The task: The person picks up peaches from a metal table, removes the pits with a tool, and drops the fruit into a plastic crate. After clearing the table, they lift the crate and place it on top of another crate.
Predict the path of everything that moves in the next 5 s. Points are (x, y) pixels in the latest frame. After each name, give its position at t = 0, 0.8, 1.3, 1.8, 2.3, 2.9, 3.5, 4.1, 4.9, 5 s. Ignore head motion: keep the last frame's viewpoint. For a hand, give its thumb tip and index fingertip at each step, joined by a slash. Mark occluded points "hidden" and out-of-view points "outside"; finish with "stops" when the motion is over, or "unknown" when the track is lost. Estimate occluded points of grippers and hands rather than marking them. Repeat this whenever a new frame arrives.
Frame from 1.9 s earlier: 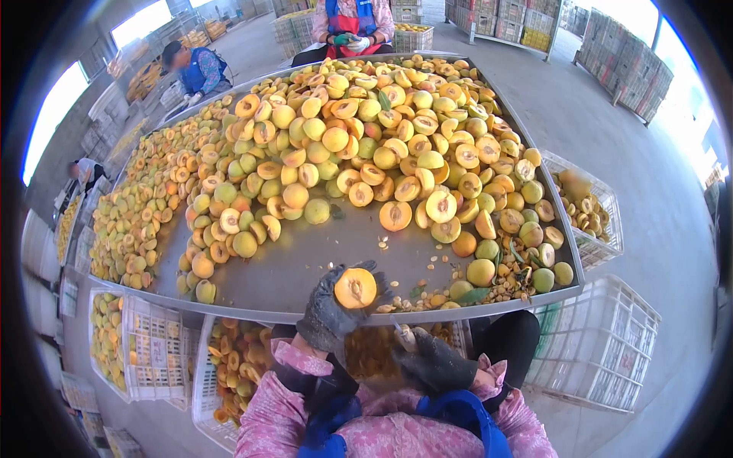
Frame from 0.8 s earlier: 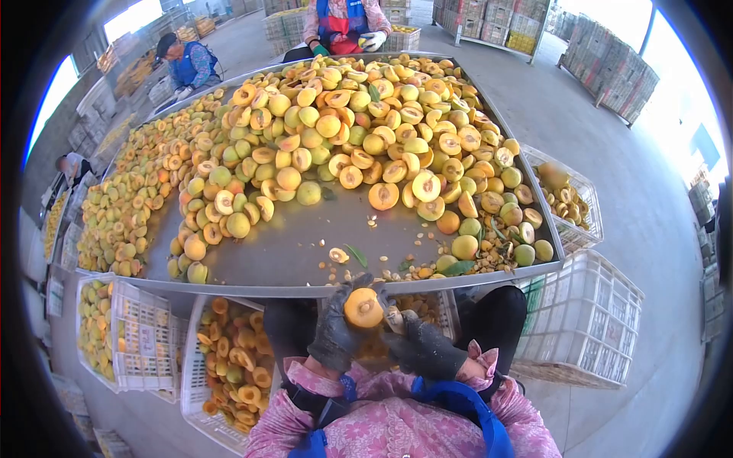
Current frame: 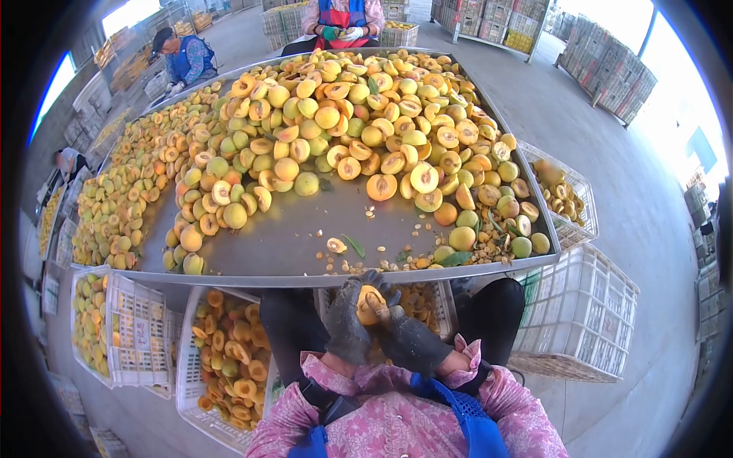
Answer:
metal pitting tool: (379, 308) (375, 324) (374, 324) (369, 327) (366, 333) (373, 323) hidden hidden hidden hidden
yellow peach half: (369, 305) (369, 313) (368, 314) (363, 316) (362, 324) (361, 312) hidden hidden hidden hidden
yellow peach half: (381, 187) (381, 187) (381, 187) (381, 187) (381, 187) (381, 187) (381, 187) (387, 188) (412, 218) (406, 214)
left hand: (354, 287)/(371, 275) (375, 308)/(377, 298) (371, 309)/(377, 301) (367, 314)/(366, 299) (366, 323)/(367, 311) (346, 297)/(357, 285) (257, 287)/(249, 276) (381, 189)/(370, 182) (412, 217)/(399, 203) (405, 220)/(398, 206)
right hand: (377, 336)/(373, 315) (377, 351)/(373, 340) (374, 344)/(378, 346) (369, 349)/(370, 351) (370, 354)/(375, 352) (381, 332)/(363, 345) (394, 347)/(392, 341) (405, 342)/(402, 339) (395, 336)/(392, 338) (402, 333)/(400, 335)

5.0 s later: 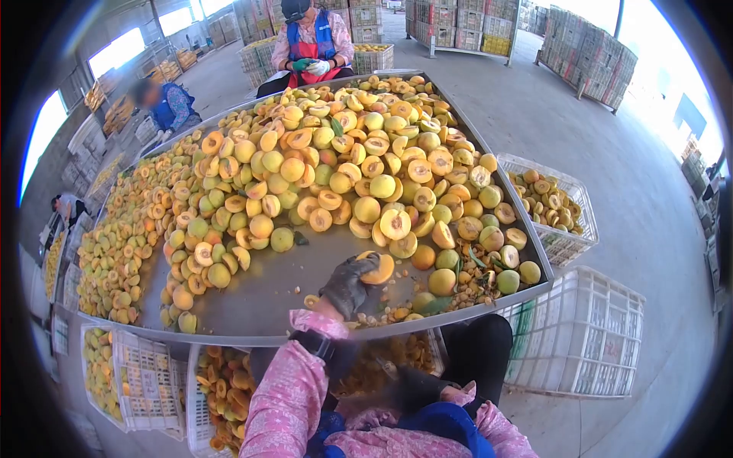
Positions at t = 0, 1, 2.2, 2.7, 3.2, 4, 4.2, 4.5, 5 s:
metal pitting tool: hidden (360, 355) (351, 377) (351, 385) (349, 390) hidden hidden hidden (372, 347)
yellow peach half: (376, 268) (334, 361) (340, 370) (335, 372) (344, 371) hidden hidden hidden hidden
yellow peach half: (321, 220) (321, 220) (321, 220) (321, 220) (321, 220) (321, 220) (321, 220) (327, 225) (325, 306)
left hand: (377, 272)/(371, 256) (328, 345)/(338, 326) (336, 361)/(337, 348) (331, 360)/(343, 351) (334, 362)/(347, 346) (279, 258)/(278, 252) (323, 220)/(310, 213) (334, 228)/(319, 217) (314, 288)/(339, 281)
right hand: (386, 381)/(387, 382) (359, 383)/(364, 380) (354, 403)/(348, 387) (348, 404)/(348, 400) (366, 400)/(347, 406) (403, 396)/(404, 390) (430, 415)/(430, 408) (372, 384)/(373, 374) (378, 382)/(369, 371)

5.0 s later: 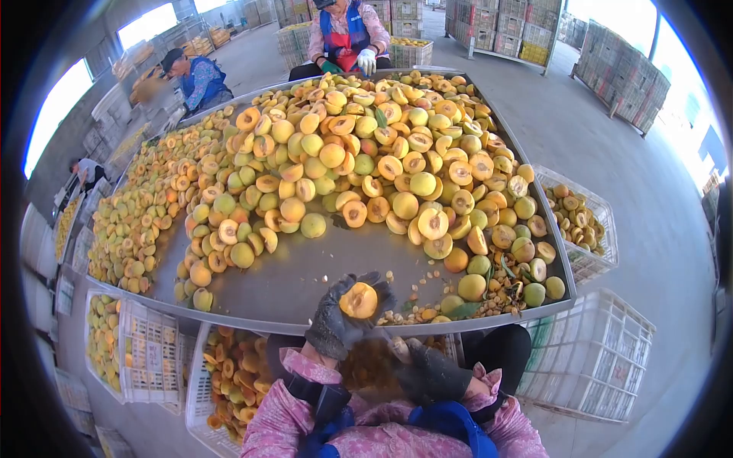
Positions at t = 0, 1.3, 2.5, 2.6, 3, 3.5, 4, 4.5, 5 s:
metal pitting tool: (396, 345) (389, 350) (375, 387) (381, 376) (387, 370) (395, 361) (404, 352) (401, 349) (398, 360)
yellow peach half: (359, 300) (372, 340) (311, 357) (266, 357) hidden hidden hidden hidden hidden
large yellow peach half: (433, 223) (433, 223) (433, 223) (433, 223) (433, 223) (449, 229) (379, 317) (385, 345) (390, 351)
left hand: (348, 280)/(374, 276) (381, 345)/(378, 327) (317, 346)/(314, 332) (262, 342)/(267, 333) (365, 244)/(362, 238) (453, 235)/(447, 218) (390, 316)/(392, 293) (373, 329)/(394, 319) (394, 352)/(391, 334)
right hand: (398, 380)/(390, 368) (382, 379)/(373, 358) (381, 407)/(367, 403) (392, 403)/(382, 395) (397, 384)/(395, 379) (395, 385)/(396, 378) (397, 384)/(402, 362) (392, 378)/(395, 361) (398, 385)/(392, 361)

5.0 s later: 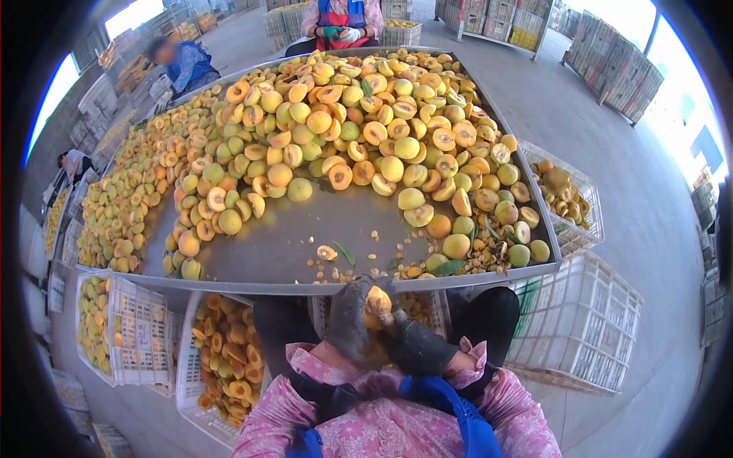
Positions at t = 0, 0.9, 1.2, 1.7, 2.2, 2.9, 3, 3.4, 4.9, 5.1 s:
metal pitting tool: (385, 316) (380, 339) (388, 328) (401, 311) (412, 296) (389, 281) (385, 281) (394, 304) (372, 333) (369, 334)
large yellow peach half: (377, 303) (357, 315) hidden hidden hidden hidden hidden hidden hidden hidden
yellow peach half: (383, 185) (383, 185) (383, 185) (385, 186) (368, 237) (361, 271) (360, 276) (356, 299) (367, 321) (364, 322)
left hand: (381, 305)/(377, 286) (348, 303)/(349, 296) (237, 316)/(229, 313) (388, 179)/(375, 170) (370, 230)/(377, 220) (378, 303)/(378, 280) (375, 303)/(376, 281) (373, 300)/(368, 277) (360, 309)/(372, 306) (361, 311)/(371, 308)
right hand: (386, 342)/(379, 318) (389, 356)/(374, 359) (390, 357)/(390, 353) (384, 350)/(382, 342) (398, 316)/(397, 306) (378, 304)/(382, 292) (376, 302)/(379, 288) (386, 321)/(388, 303) (372, 360)/(370, 350) (370, 361)/(368, 351)

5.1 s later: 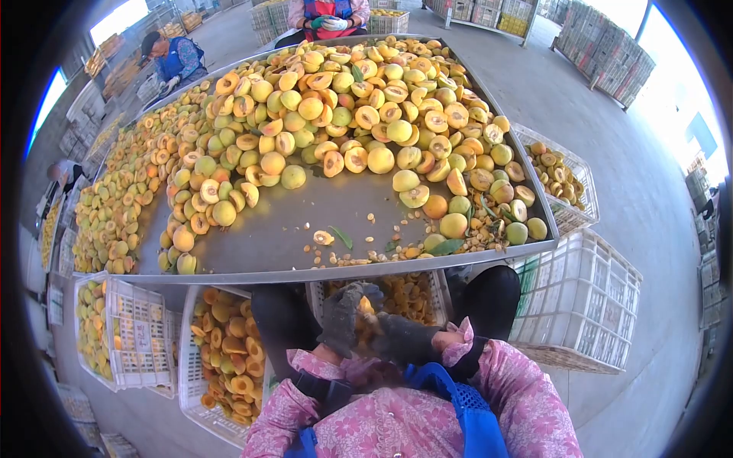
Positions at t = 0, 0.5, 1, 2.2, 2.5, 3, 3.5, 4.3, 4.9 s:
metal pitting tool: (370, 318) (364, 321) (363, 327) hidden hidden (418, 246) (390, 255) (377, 287) (370, 300)
yellow peach half: (355, 159) (355, 159) (355, 159) (356, 166) (356, 167) (358, 237) (380, 261) (361, 281) (363, 284)
left hand: (361, 294)/(371, 291) (364, 308)/(365, 295) (356, 303)/(364, 297) (363, 153)/(364, 137) (359, 169)/(358, 152) (353, 227)/(370, 214) (377, 262)/(387, 250) (355, 270)/(367, 254) (366, 278)/(365, 263)
right hand: (372, 345)/(370, 336) (364, 347)/(359, 331) (366, 352)/(357, 343) (384, 333)/(384, 331) (376, 337)/(375, 334) (402, 267)/(402, 266) (378, 276)/(384, 268) (369, 315)/(370, 294) (372, 332)/(366, 306)

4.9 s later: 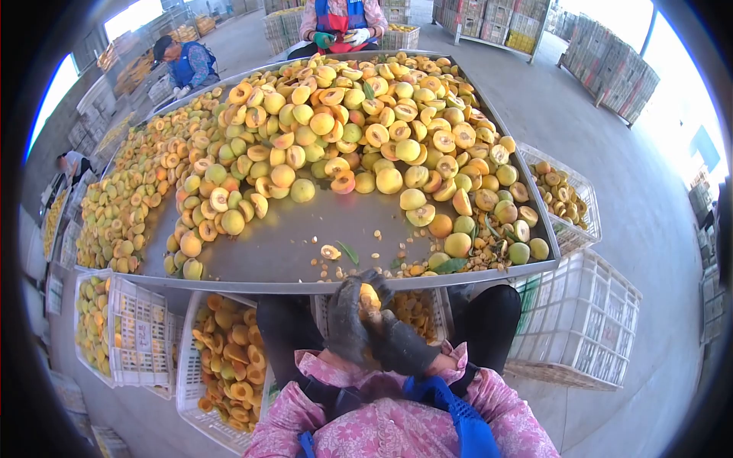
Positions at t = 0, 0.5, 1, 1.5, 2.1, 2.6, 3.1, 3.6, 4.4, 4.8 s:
metal pitting tool: (373, 315) (372, 330) hidden hidden (392, 305) (391, 304) (379, 319) (360, 315) (358, 332) (363, 335)
pale yellow peach half: (412, 199) (412, 199) (412, 199) (415, 197) (356, 251) (366, 285) (335, 294) (338, 309) (350, 328) (355, 323)
left hand: (372, 294)/(371, 279) (368, 302)/(371, 294) (247, 302)/(250, 298) (433, 193)/(407, 181) (375, 252)/(374, 232) (385, 294)/(380, 262) (358, 306)/(361, 282) (354, 318)/(352, 292) (364, 339)/(360, 315) (356, 321)/(350, 307)
right hand: (374, 345)/(369, 321) (374, 353)/(366, 342) (386, 366)/(388, 354) (389, 351)/(386, 344) (389, 331)/(387, 325) (381, 328)/(386, 321) (374, 343)/(379, 338) (365, 334)/(360, 317) (368, 352)/(357, 336) (367, 351)/(361, 338)

